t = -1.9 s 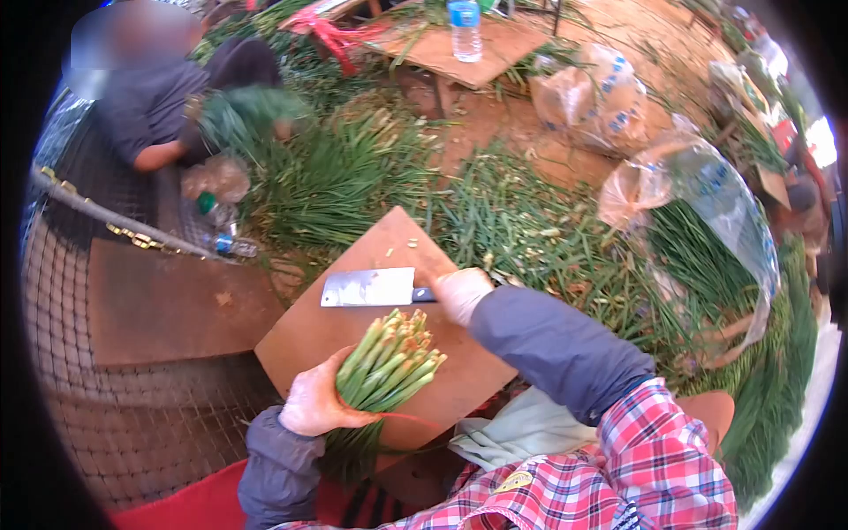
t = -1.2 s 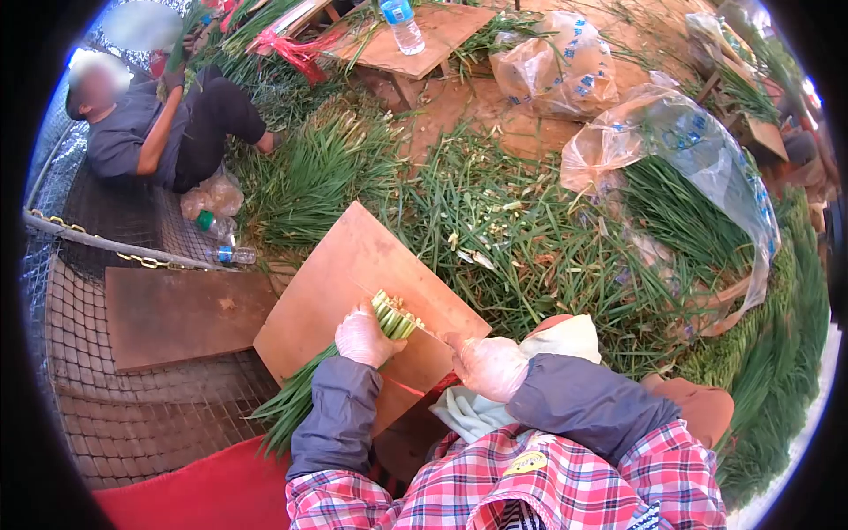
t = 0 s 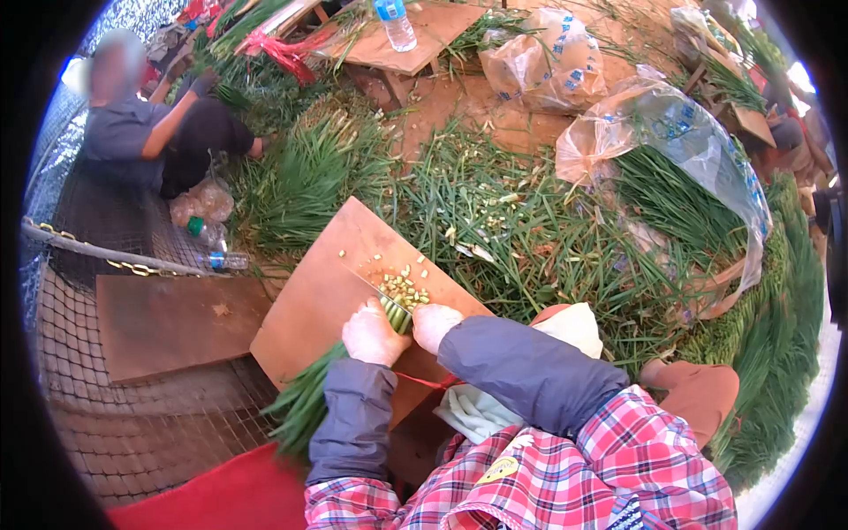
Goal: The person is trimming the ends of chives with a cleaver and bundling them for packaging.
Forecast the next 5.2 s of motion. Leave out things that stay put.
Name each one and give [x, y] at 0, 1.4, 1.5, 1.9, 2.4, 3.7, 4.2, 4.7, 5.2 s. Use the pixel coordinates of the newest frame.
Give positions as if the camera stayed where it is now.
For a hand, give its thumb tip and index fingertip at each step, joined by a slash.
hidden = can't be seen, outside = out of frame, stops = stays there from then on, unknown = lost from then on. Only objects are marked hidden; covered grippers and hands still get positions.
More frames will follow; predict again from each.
cleaver with black handle: [375, 288] [345, 256] [337, 300] [327, 317] stops
chive bundle tied with red string: [331, 371] [369, 420] [370, 426] [426, 392] [527, 361] [632, 399] [779, 417] [698, 472] [715, 463]
left hand: [405, 333]/[374, 309] [348, 439]/[357, 396] [346, 441]/[363, 397] [399, 402]/[429, 373] [527, 346]/[523, 318] [634, 407]/[651, 348] [738, 436]/[787, 418] [663, 384]/[696, 348] [627, 380]/[655, 341]
right hand: [421, 323]/[421, 322] [379, 275]/[387, 267] [344, 297]/[363, 295] [467, 332]/[465, 304] [658, 342]/[658, 319] [666, 417]/[636, 421] [767, 443]/[766, 419] [673, 489]/[664, 491] [714, 427]/[725, 417]

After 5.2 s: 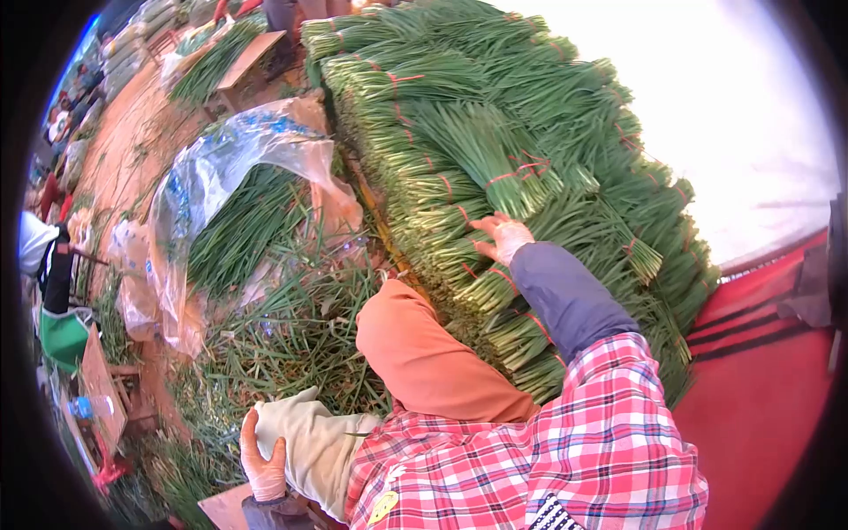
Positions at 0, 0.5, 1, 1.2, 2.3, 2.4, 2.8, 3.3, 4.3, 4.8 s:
chive bundle tied with red string: [541, 241] [538, 257] [541, 260] [531, 266] hidden hidden hidden hidden hidden hidden
left hand: [281, 447]/[251, 413] [263, 468]/[235, 443] [283, 506]/[257, 494] [293, 509]/[277, 500] [391, 521]/[395, 519] [382, 521]/[386, 518] [345, 494]/[355, 493] [403, 527]/[407, 524] [345, 489]/[337, 484] outside/[276, 519]
right hand: [478, 247]/[475, 222] [515, 289]/[511, 270] [494, 307]/[504, 294] [474, 329]/[482, 324] [320, 408]/[312, 392] [329, 408]/[322, 393] [337, 403]/[332, 390] [335, 405]/[337, 396] [344, 395]/[347, 388] [333, 391]/[328, 383]

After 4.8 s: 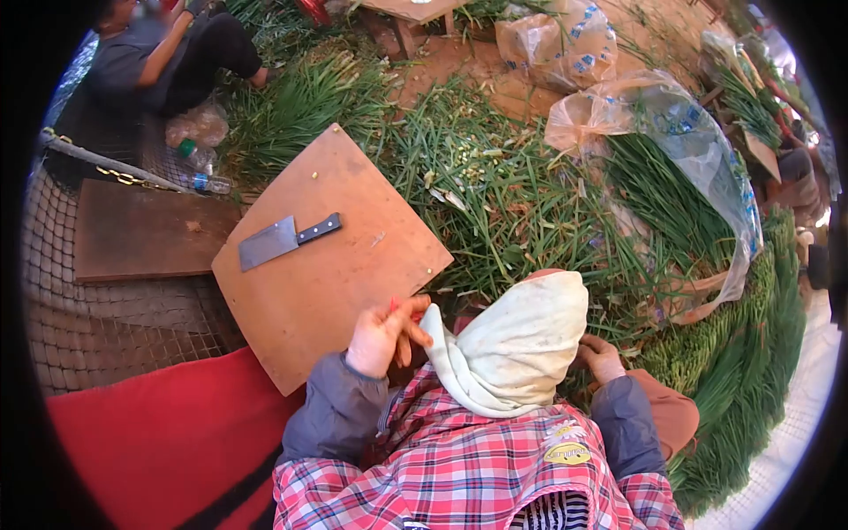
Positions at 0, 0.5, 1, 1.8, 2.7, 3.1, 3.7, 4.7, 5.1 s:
length of red string: [394, 309] [417, 290] [419, 288] hidden [343, 240] [358, 255] [353, 236] stops
left hand: [408, 302]/[423, 305] [416, 290]/[433, 297] [413, 293]/[421, 286] [388, 315]/[389, 311] [333, 185]/[333, 190] [337, 184]/[331, 180] [344, 191]/[327, 177] unknown
right hand: [581, 349]/[578, 335] [439, 280]/[426, 247] [430, 284]/[440, 276] [428, 306]/[430, 273] [581, 295]/[578, 280] [627, 88]/[620, 54] [628, 34]/[628, 9] unknown

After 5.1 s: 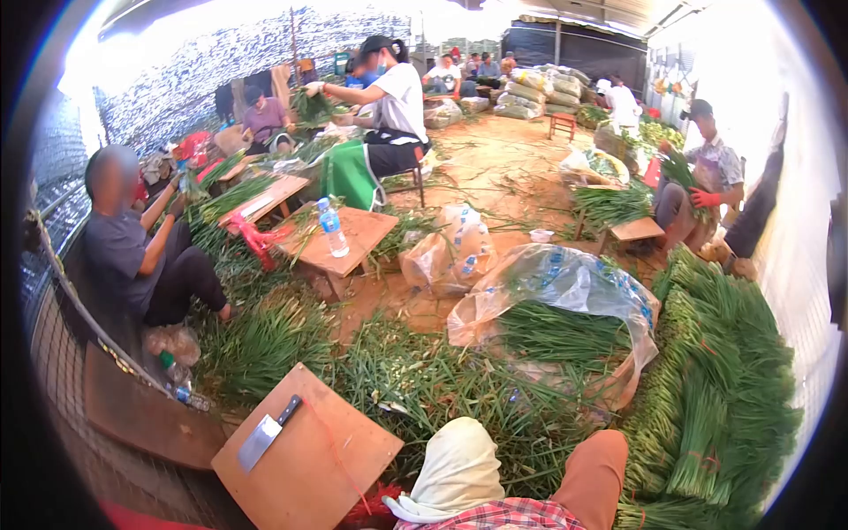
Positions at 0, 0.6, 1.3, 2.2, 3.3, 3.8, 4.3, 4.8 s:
large clear plastic bag with blue print: [563, 298] [563, 298] [563, 298] [563, 298] [563, 298] [564, 281] [547, 266] [536, 262]
left hand: outside [400, 262]/[389, 249] [430, 444]/[433, 435] [421, 516]/[415, 518] [442, 441]/[444, 443] [504, 299]/[509, 280] [497, 274]/[497, 257] [493, 274]/[500, 257]
right hand: [618, 408]/[616, 421] [568, 312]/[573, 321] [590, 376]/[590, 381] [564, 446]/[565, 450] [637, 385]/[634, 376] [599, 303]/[597, 304] [574, 282]/[574, 271] [528, 290]/[530, 260]

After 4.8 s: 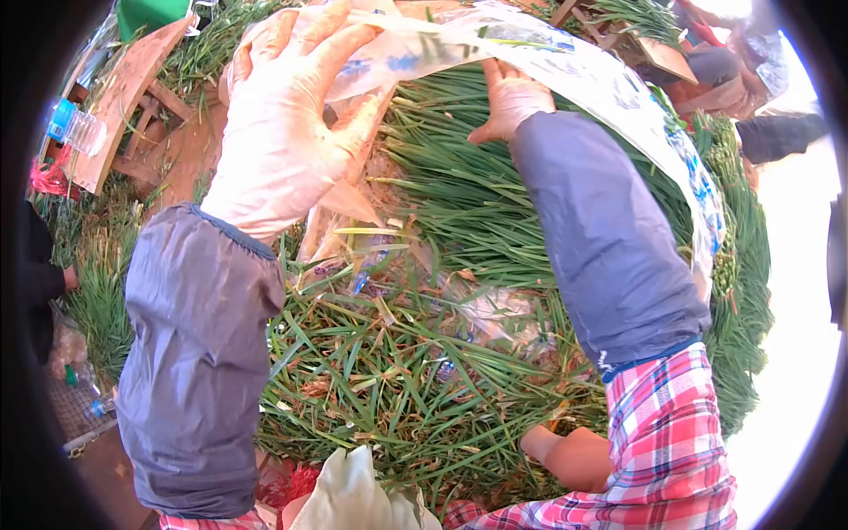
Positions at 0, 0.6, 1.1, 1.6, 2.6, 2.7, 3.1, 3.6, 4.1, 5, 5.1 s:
large clear plastic bag with blue print: [510, 56] [492, 55] [526, 107] [543, 106] stops
loose bunch of untrimmed chives: hidden [480, 167] [490, 250] [468, 306] [514, 253] [522, 280] [573, 355] [648, 329] [660, 385] hidden outside
left hand: [350, 100]/[381, 29] [327, 127]/[351, 58] [325, 205]/[321, 155] [356, 273]/[346, 249] [453, 248]/[445, 195] [469, 263]/[462, 198] [532, 409]/[490, 211] [538, 352]/[512, 277] [629, 401]/[647, 342] outside outside/[627, 510]
right hand: [481, 123]/[493, 47] [462, 166]/[478, 106] [473, 261]/[466, 212] [477, 350]/[459, 225] [497, 287]/[478, 129] [505, 311]/[482, 159] [521, 353]/[526, 275] [676, 293]/[627, 266] [712, 324]/[688, 296] unknown

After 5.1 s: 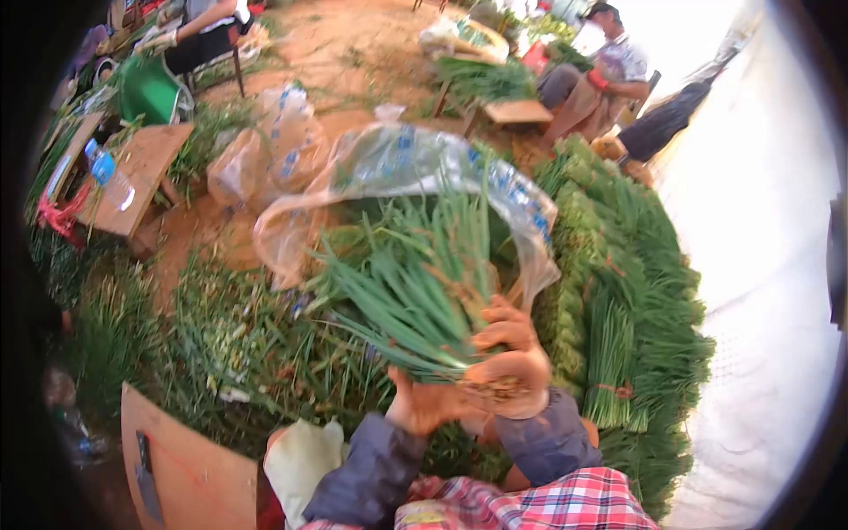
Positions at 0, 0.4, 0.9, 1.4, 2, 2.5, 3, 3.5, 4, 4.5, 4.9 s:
loose bunch of untrimmed chives: [427, 298] [406, 347] [404, 346] [405, 349] [411, 349] [412, 351] [410, 355] [410, 344] [403, 342] stops
left hand: [387, 367]/[462, 342] [385, 367]/[433, 348] [390, 371]/[421, 353] [393, 371]/[420, 351] [397, 373]/[416, 362] [399, 369]/[418, 361] [400, 369]/[419, 358] [398, 373]/[419, 361] [396, 371]/[422, 364] [392, 372]/[427, 368] [396, 370]/[429, 366]
right hand: [490, 416]/[475, 371] [462, 427]/[459, 388] [440, 428]/[436, 403] [451, 419]/[450, 403] [493, 393]/[478, 383] [509, 410]/[505, 396] [481, 413]/[475, 408] [545, 399]/[538, 392] [493, 401]/[486, 377] [415, 404]/[405, 380] [404, 393]/[395, 380]

